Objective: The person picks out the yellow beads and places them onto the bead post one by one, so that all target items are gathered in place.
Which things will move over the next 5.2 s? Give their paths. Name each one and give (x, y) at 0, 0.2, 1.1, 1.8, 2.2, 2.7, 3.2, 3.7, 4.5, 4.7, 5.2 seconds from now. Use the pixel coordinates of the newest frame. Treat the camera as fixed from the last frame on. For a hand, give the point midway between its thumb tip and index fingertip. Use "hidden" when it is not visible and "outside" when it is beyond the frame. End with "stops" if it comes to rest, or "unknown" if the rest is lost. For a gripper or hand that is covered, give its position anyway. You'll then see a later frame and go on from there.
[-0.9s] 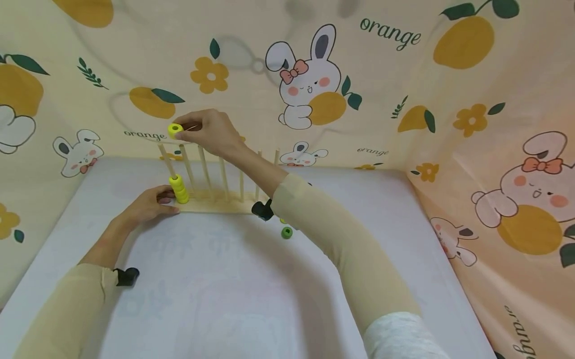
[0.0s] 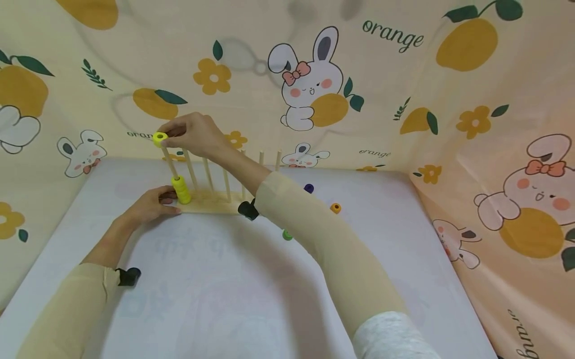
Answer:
yellow bead: (160, 139) (159, 138) (163, 147) (175, 174) stops
right hand: (166, 141) (166, 141) (170, 148) (177, 130) (203, 127) (234, 130) (269, 137) (302, 149) (317, 179) (314, 187) (308, 204)

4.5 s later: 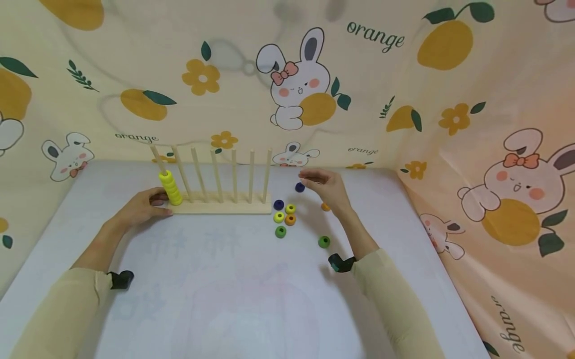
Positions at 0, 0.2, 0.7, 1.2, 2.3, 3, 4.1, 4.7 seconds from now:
yellow bead: (290, 208) (290, 208) (290, 208) (290, 210) (289, 195) (291, 168) (266, 132) (231, 123)
right hand: (307, 177) (304, 185) (299, 202) (297, 207) (295, 195) (298, 168) (271, 132) (236, 123)

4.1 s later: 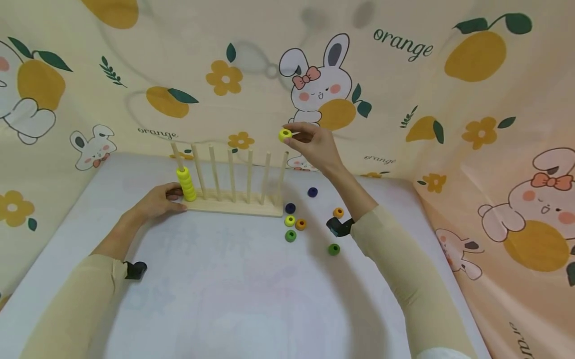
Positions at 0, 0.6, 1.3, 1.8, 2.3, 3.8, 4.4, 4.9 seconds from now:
yellow bead: (285, 135) (252, 125) (212, 123) (191, 128) (174, 133) (181, 167) stops
right hand: (290, 135) (256, 125) (217, 123) (196, 130) (180, 135) (183, 138) (193, 123) (227, 133)

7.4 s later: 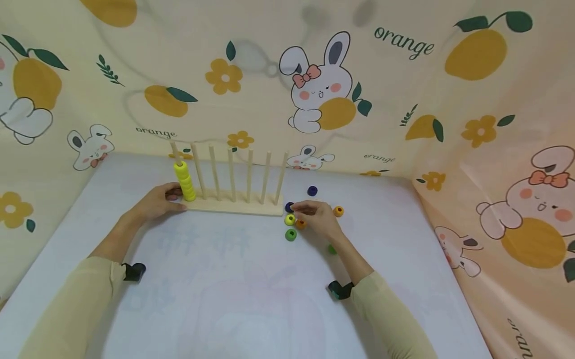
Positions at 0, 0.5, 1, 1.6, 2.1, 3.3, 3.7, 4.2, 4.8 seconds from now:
yellow bead: (290, 220) (290, 221) (291, 218) (294, 207) (295, 189) (291, 139) (274, 132) (246, 131) (212, 130)
right hand: (299, 212) (296, 218) (295, 218) (299, 206) (300, 190) (295, 139) (278, 133) (252, 130) (217, 131)

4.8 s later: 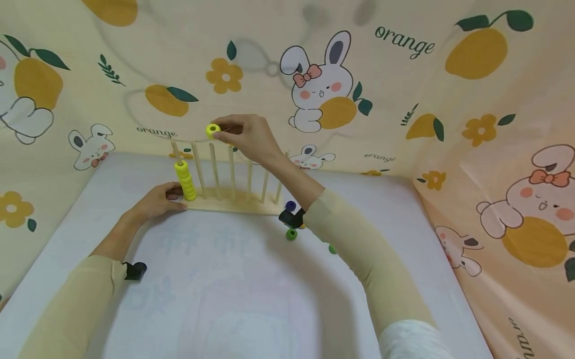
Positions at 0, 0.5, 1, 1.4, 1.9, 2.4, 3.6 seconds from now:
yellow bead: (213, 130) (191, 130) (173, 132) (172, 135) (172, 143) (179, 159) (179, 159)
left hand: (193, 197) (192, 196) (193, 196) (192, 196) (192, 196) (192, 196) (183, 190)
right hand: (218, 131) (196, 131) (179, 133) (177, 135) (178, 143) (182, 141) (237, 121)

